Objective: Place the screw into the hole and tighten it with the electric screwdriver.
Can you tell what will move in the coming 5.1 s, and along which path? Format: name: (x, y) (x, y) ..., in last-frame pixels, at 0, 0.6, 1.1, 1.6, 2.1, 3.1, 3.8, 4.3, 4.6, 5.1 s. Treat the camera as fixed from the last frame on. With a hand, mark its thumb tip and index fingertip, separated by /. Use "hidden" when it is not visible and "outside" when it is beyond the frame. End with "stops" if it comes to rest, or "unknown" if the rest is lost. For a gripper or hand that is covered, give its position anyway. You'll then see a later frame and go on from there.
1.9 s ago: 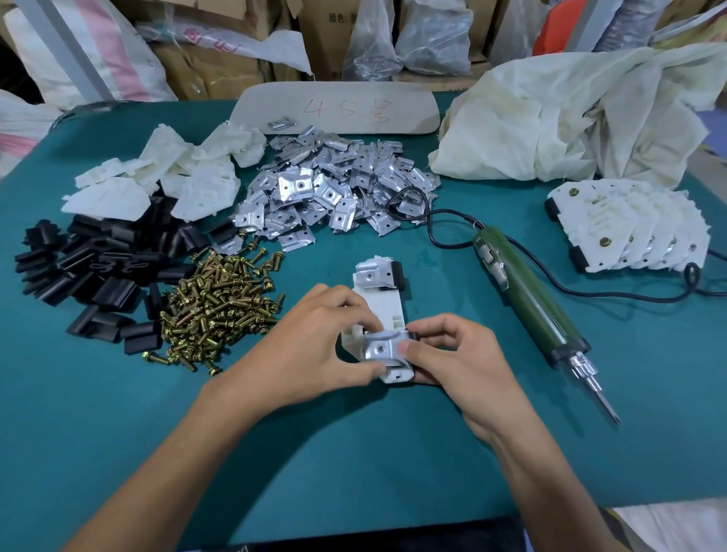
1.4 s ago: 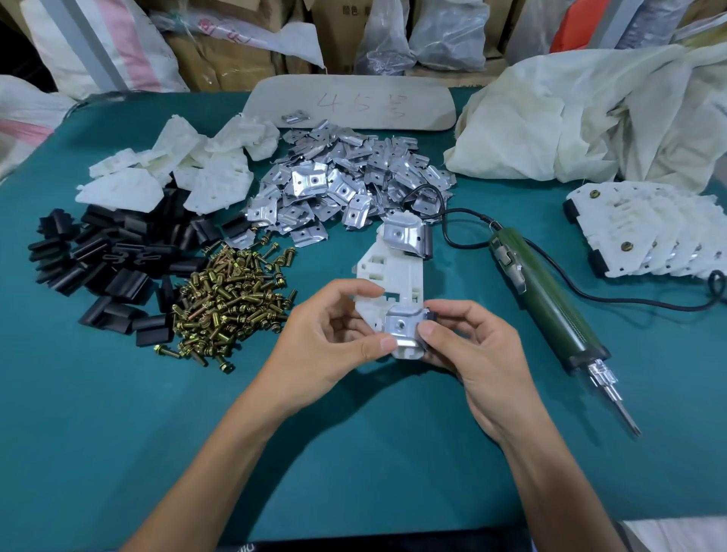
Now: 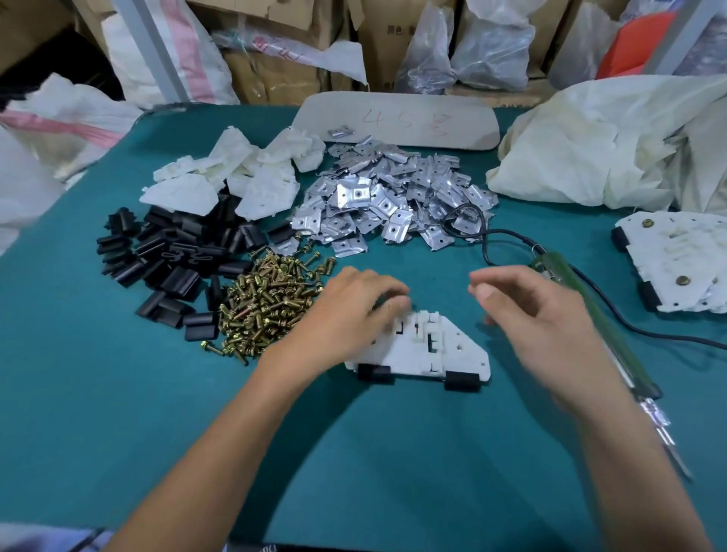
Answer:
brass screw: hidden (320, 266) (421, 282) (464, 344) (461, 343) (465, 343) stops
brass screw: hidden hidden (332, 260) (348, 288) (369, 325) (373, 334) (370, 335) stops
left hand: (407, 298)/(406, 301) (331, 282)/(316, 259) (327, 256)/(323, 260) (349, 255)/(335, 255) (363, 314)/(371, 324) (386, 339)/(390, 320) (379, 339)/(384, 298) (377, 341)/(383, 291) (377, 341)/(388, 294) (376, 348)/(389, 301)
right hand: (478, 289)/(468, 280) (329, 260)/(330, 262) (426, 285)/(432, 282) (466, 343)/(461, 340) (465, 349)/(454, 342) (460, 351)/(457, 341) (459, 345)/(460, 347) (455, 350)/(455, 338) stops

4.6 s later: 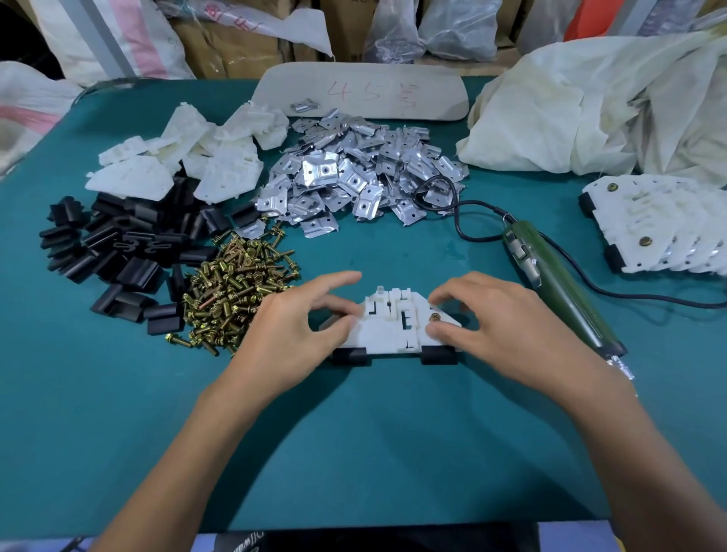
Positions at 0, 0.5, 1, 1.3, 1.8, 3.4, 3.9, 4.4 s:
white plastic board with black clips: (393, 324) (393, 324) (393, 324) (410, 321) (415, 323) (413, 320) (426, 348) (407, 326)
green electric screwdriver: (563, 296) (563, 296) (563, 296) (566, 297) (635, 172) (499, 155) (486, 157) (556, 111)
brass screw: (435, 318) (435, 318) (435, 318) (435, 318) (435, 318) (437, 316) (446, 351) (437, 321)
left hand: (352, 321)/(360, 272) (351, 327)/(361, 279) (387, 360)/(374, 269) (417, 357)/(400, 275) (436, 357)/(413, 277) (435, 353)/(411, 278) (434, 381)/(426, 306) (429, 355)/(403, 284)
right hand: (429, 323)/(432, 312) (431, 323)/(432, 313) (528, 282)/(545, 249) (535, 305)/(559, 297) (644, 130)/(575, 163) (440, 189)/(457, 206) (522, 161)/(446, 224) (656, 102)/(497, 155)

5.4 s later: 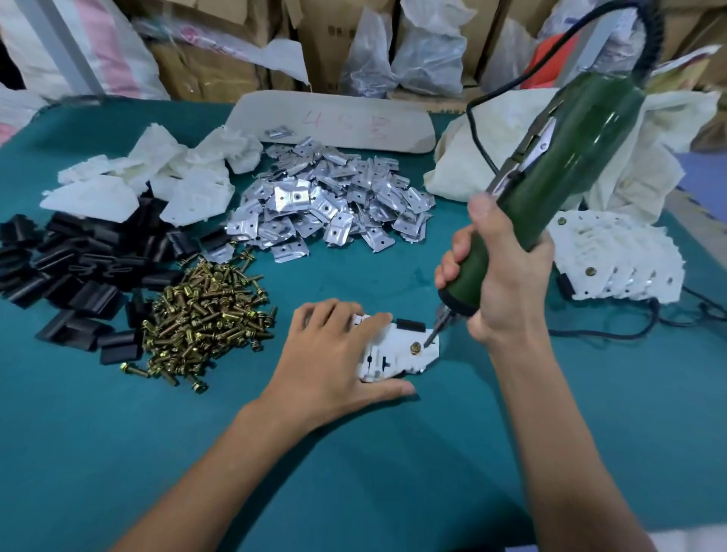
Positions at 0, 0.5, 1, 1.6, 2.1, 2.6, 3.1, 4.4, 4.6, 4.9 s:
white plastic board with black clips: (381, 348) (381, 348) (380, 349) (378, 345) (377, 344) (377, 343) (374, 342) (382, 334) (401, 353) (500, 262)
green electric screwdriver: (536, 191) (510, 192) (499, 203) (496, 192) (499, 194) (489, 197) (498, 194) (495, 339) stops
brass screw: (416, 348) (414, 348) (415, 348) (412, 343) (413, 343) (410, 342) (410, 341) (395, 352) hidden hidden
silver metal sheet: hidden hidden hidden hidden hidden hidden hidden hidden (385, 293) (481, 213)
left hand: (414, 382)/(383, 319) (408, 369)/(382, 322) (409, 369)/(382, 322) (407, 362)/(382, 318) (407, 363)/(382, 315) (406, 359)/(380, 313) (406, 360)/(380, 313) (372, 339)/(373, 313) (335, 329)/(357, 299) (342, 310)/(346, 293)
right hand: (469, 195)/(471, 219) (434, 204)/(444, 234) (424, 227)/(437, 251) (419, 202)/(435, 231) (422, 214)/(432, 242) (411, 217)/(426, 252) (419, 212)/(431, 237) (404, 323)/(346, 329) (409, 332)/(404, 292) (509, 236)/(532, 195)

